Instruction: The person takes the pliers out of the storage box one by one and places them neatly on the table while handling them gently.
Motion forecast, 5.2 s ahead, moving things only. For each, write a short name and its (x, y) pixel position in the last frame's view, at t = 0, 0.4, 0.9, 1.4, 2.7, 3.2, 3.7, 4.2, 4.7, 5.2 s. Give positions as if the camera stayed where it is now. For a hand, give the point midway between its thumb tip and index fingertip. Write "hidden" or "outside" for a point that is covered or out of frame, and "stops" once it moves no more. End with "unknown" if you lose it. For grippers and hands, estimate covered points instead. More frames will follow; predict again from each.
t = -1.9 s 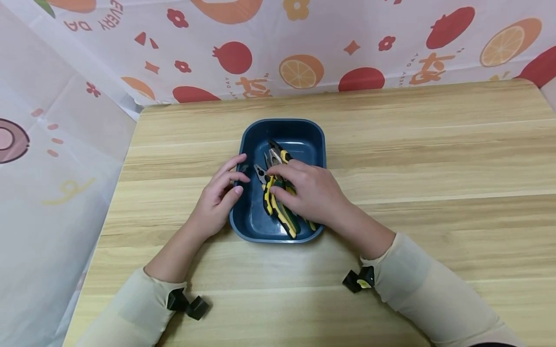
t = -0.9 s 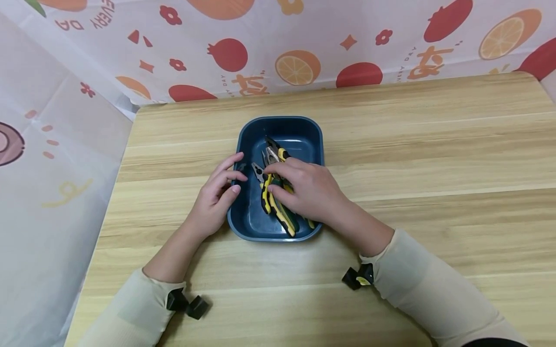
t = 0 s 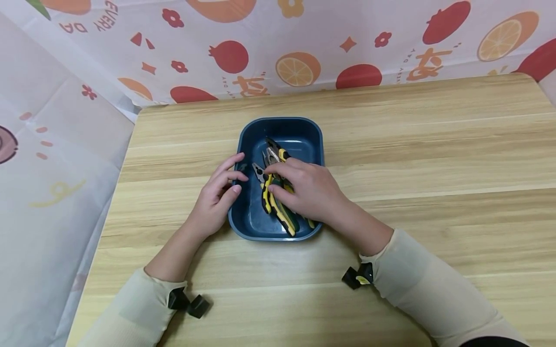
green and yellow pliers: (282, 184) (282, 184) (282, 184) (282, 184) (282, 184) (282, 184) (282, 184) (283, 183) (294, 173) (350, 130)
right hand: (251, 180) (251, 180) (252, 180) (252, 179) (255, 178) (255, 178) (255, 178) (253, 179) (259, 165) (323, 102)

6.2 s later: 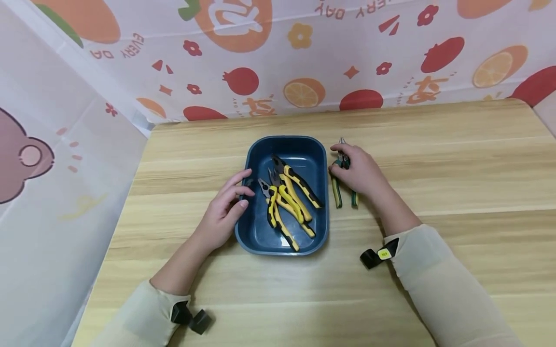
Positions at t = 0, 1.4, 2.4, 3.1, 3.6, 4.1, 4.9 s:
right hand: (317, 156) (323, 146) (263, 193) (250, 217) (249, 221) (252, 216) (255, 213)

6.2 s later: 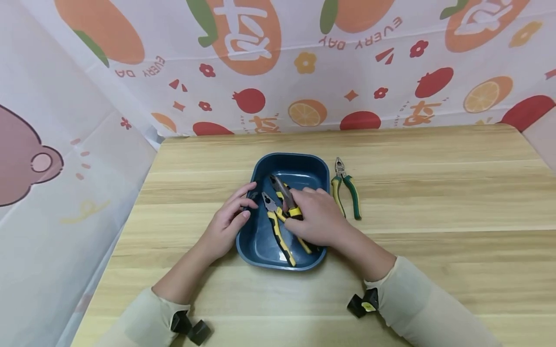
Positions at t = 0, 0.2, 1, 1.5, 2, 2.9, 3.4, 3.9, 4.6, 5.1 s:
yellow needle-nose pliers: (295, 209) (310, 196) (364, 168) (363, 176) (364, 182) (365, 185) stops
right hand: (272, 214) (284, 197) (342, 154) (345, 161) (344, 160) (329, 164) (265, 204) (263, 214) (268, 217) (267, 201)

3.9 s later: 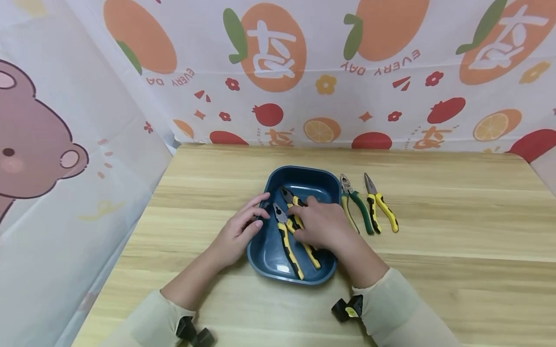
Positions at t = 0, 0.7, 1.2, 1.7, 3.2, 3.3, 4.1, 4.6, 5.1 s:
yellow and black combination pliers: (300, 210) (300, 210) (304, 203) (342, 185) (399, 195) (398, 195) (398, 202) stops
right hand: (276, 223) (282, 226) (282, 211) (316, 172) (373, 188) (373, 188) (294, 200) (258, 243) (262, 252)

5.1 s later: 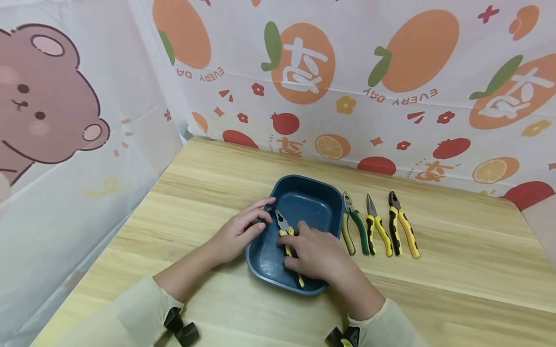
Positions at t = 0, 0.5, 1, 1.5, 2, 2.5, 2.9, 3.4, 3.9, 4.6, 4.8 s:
yellow and black combination pliers: (291, 245) (297, 238) (307, 216) (318, 210) (334, 203) (332, 205) (335, 205) (334, 204) (339, 205) stops
right hand: (264, 253) (270, 241) (284, 207) (297, 199) (312, 191) (311, 193) (313, 191) (312, 192) (318, 190) (321, 188) (322, 187)

